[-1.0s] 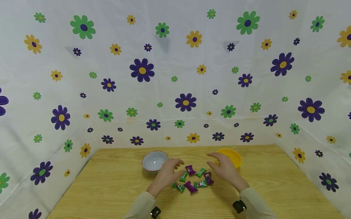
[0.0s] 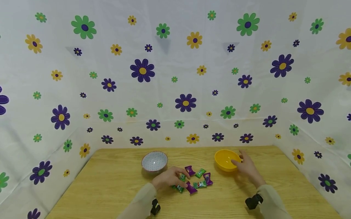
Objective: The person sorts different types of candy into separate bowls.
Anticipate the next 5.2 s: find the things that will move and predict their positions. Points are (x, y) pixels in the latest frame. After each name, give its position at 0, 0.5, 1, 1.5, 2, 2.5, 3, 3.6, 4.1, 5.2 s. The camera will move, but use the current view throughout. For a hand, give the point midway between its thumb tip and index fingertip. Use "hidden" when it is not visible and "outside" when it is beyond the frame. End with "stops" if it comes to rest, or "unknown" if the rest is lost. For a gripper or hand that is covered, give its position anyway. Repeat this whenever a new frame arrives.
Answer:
purple wrapped candy: (191, 189) (192, 189) (191, 188) (191, 187) (192, 178) (198, 166) (210, 162) (222, 160) (223, 167) (226, 166)
left hand: (183, 177) (183, 180) (183, 182) (183, 181) (185, 174) (191, 163) (202, 160) (213, 158) (213, 158) (193, 154)

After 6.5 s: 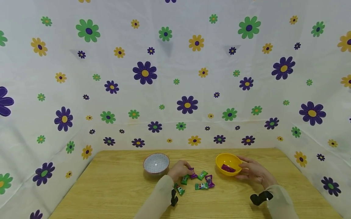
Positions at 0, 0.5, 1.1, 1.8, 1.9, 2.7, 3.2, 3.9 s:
purple wrapped candy: (193, 174) (193, 174) (194, 175) (195, 169) (197, 168) (211, 160) (223, 160) (230, 165)
left hand: (186, 167) (187, 168) (185, 166) (187, 161) (188, 160) (200, 154) (210, 154) (208, 160)

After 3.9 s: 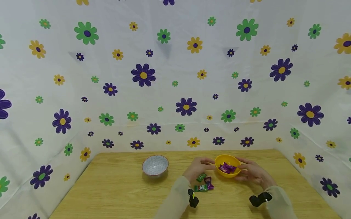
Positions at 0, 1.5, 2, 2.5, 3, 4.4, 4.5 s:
purple wrapped candy: (209, 183) (211, 184) (211, 183) (210, 176) (212, 172) (223, 164) (224, 164)
left hand: (207, 162) (202, 177) (202, 178) (201, 173) (203, 168) (212, 162) (214, 162)

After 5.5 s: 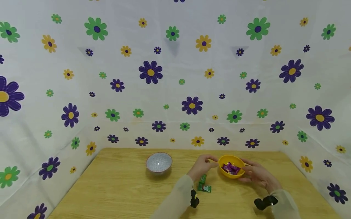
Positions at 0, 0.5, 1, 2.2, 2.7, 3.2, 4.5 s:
left hand: (210, 159) (200, 158) (190, 158) (151, 149) (146, 154) (146, 157) (145, 157)
right hand: (232, 160) (231, 160) (231, 160) (234, 157) (228, 155) (210, 170) (199, 185)

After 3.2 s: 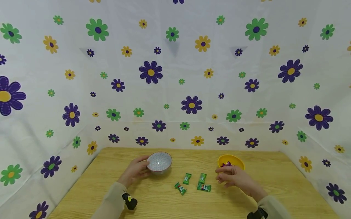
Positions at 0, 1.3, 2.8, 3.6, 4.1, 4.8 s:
green wrapped candy: (204, 187) (204, 188) (205, 187) (194, 175) (185, 171) (175, 165)
right hand: (209, 169) (199, 184) (200, 180) (190, 170) (182, 166) (172, 162)

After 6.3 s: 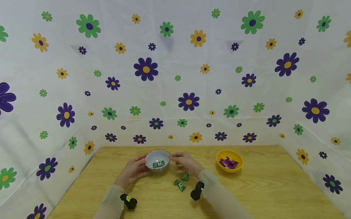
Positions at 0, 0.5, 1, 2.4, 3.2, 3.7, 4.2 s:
right hand: (165, 154) (174, 155) (184, 158) (193, 169) (194, 169) (194, 168) (192, 167)

